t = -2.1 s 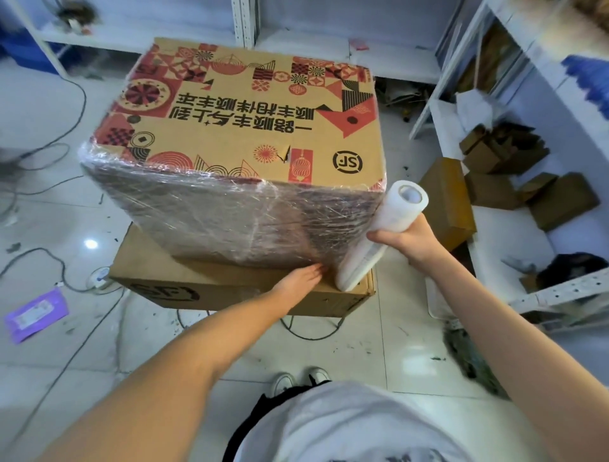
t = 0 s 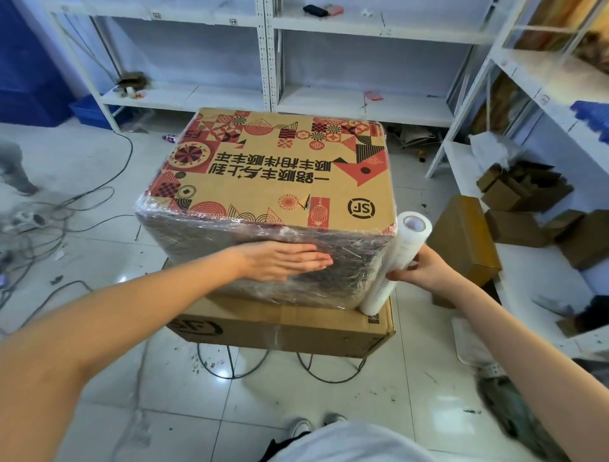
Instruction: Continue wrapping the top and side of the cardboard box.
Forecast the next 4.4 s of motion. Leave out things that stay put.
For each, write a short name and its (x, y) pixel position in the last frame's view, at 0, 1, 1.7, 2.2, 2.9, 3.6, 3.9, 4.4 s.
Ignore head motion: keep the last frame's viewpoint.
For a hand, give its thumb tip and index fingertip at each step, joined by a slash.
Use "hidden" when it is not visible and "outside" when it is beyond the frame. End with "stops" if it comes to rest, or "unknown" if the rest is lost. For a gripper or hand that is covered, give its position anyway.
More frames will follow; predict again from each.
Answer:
roll of clear stretch film: (395, 263) (391, 271) (397, 260) (389, 266) (391, 243) (394, 234) (382, 222) (377, 221)
left hand: (299, 268)/(330, 262) (392, 244)/(384, 214) (396, 238)/(385, 216) (402, 237)/(387, 217) (402, 228)/(395, 209) (386, 221)/(391, 207) (386, 221)/(391, 207) (397, 208)/(388, 206)
right hand: (386, 276)/(387, 246) (390, 289)/(381, 266) (399, 278)/(384, 252) (400, 291)/(378, 253) (394, 268)/(377, 242) (404, 256)/(381, 231) (391, 241)/(368, 215) (391, 242)/(365, 215)

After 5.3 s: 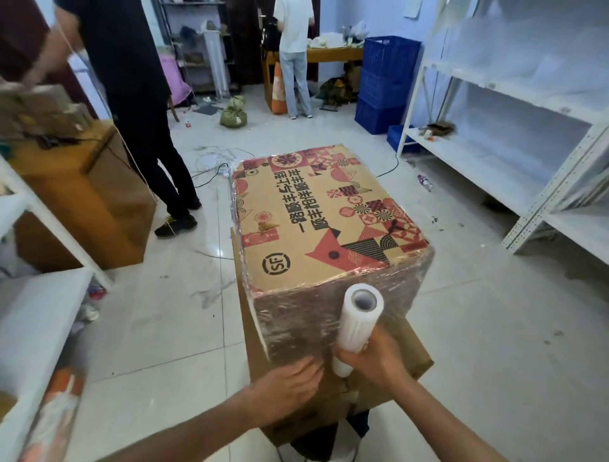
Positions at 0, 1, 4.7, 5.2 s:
roll of clear stretch film: (356, 329) (357, 324) (363, 321) (387, 310)
left hand: (275, 394)/(303, 375) (269, 378)/(304, 353) unknown
right hand: (330, 348)/(351, 314) (335, 349)/(360, 309) (350, 353)/(360, 317) (361, 337)/(380, 306)

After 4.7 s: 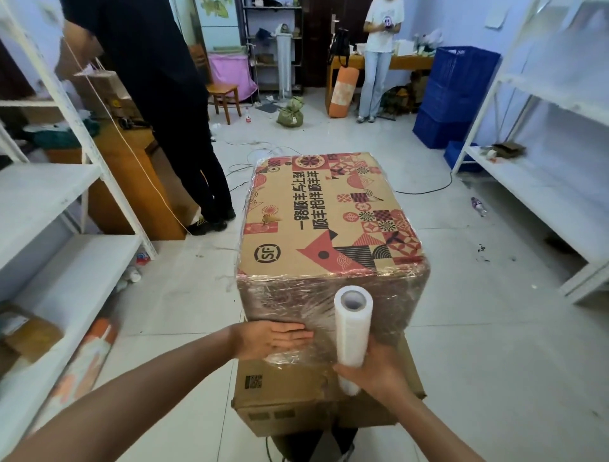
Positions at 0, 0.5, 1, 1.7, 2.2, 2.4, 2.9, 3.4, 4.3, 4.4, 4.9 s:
roll of clear stretch film: (352, 336) (380, 330) (378, 332) (362, 336) (394, 328) (390, 328) (405, 337) (400, 323) (408, 323) (408, 322) (398, 328)
right hand: (331, 365)/(352, 332) (347, 352)/(376, 325) (350, 356)/(378, 316) (344, 360)/(364, 326) (360, 353)/(386, 317) (371, 361)/(385, 323) (380, 358)/(406, 331) (376, 347)/(402, 323) (380, 348)/(399, 322) (381, 347)/(400, 321) (383, 356)/(398, 318)

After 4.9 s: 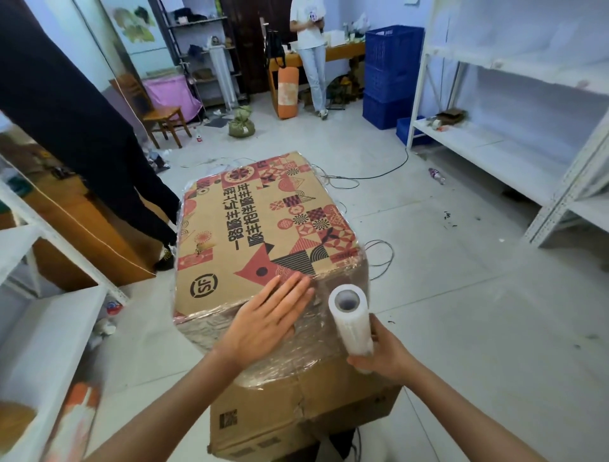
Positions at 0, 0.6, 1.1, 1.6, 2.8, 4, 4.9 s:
roll of clear stretch film: (353, 326) (378, 314) (378, 294) (378, 294) (383, 279) stops
left hand: (301, 318)/(309, 280) (301, 277)/(291, 262) (295, 266)/(291, 262) (367, 376)/(369, 362) (345, 334)/(359, 312) (347, 315)/(370, 283) (370, 247)/(348, 241)
right hand: (342, 358)/(353, 314) (359, 345)/(367, 310) (363, 322)/(368, 287) (373, 323)/(367, 291) (385, 306)/(375, 284) (386, 302)/(372, 285) (381, 307)/(368, 283)

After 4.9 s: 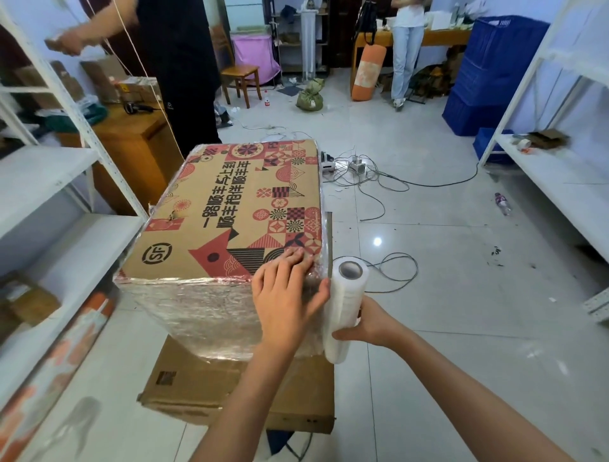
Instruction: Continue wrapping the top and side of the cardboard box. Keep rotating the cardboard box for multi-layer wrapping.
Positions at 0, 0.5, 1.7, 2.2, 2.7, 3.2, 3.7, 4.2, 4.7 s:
roll of clear stretch film: (344, 308) (353, 306) (345, 278) (346, 280) (325, 290) (323, 264) (330, 271) (323, 253) (328, 256)
left hand: (324, 270)/(306, 255) (324, 270)/(313, 259) (333, 267)/(305, 249) (321, 264)/(304, 251) (287, 266)/(268, 250) (294, 275)/(278, 260) (297, 268)/(288, 271) (296, 265)/(285, 275) (305, 260)/(280, 278)
right hand: (332, 333)/(331, 303) (341, 334)/(337, 302) (343, 306)/(334, 281) (345, 303)/(330, 275) (330, 304)/(314, 281) (321, 289)/(310, 259) (340, 295)/(322, 274) (321, 273)/(313, 242) (342, 273)/(321, 253)

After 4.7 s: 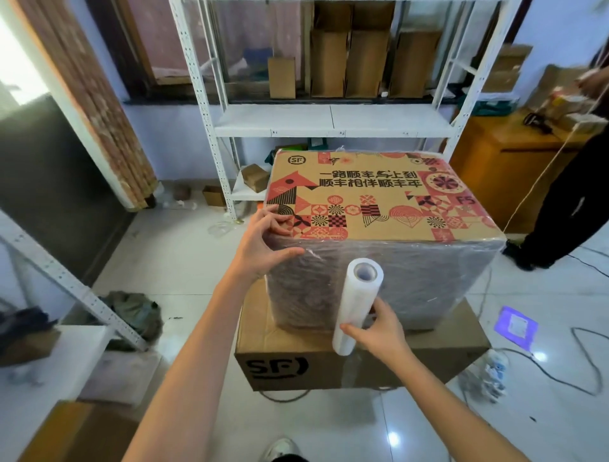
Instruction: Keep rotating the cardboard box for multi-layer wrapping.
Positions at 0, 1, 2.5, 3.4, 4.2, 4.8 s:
roll of clear stretch film: (356, 305) (383, 295) (399, 294) (400, 298) stops
left hand: (304, 250)/(286, 237) (314, 257)/(316, 241) (324, 254)/(320, 249) (294, 327)/(332, 333) (291, 336)/(319, 337) (307, 334)/(335, 330)
right hand: (341, 325)/(357, 296) (351, 298)/(386, 286) (381, 281)/(410, 288) (378, 287)/(414, 284) (374, 288)/(409, 278) (374, 291)/(407, 279)

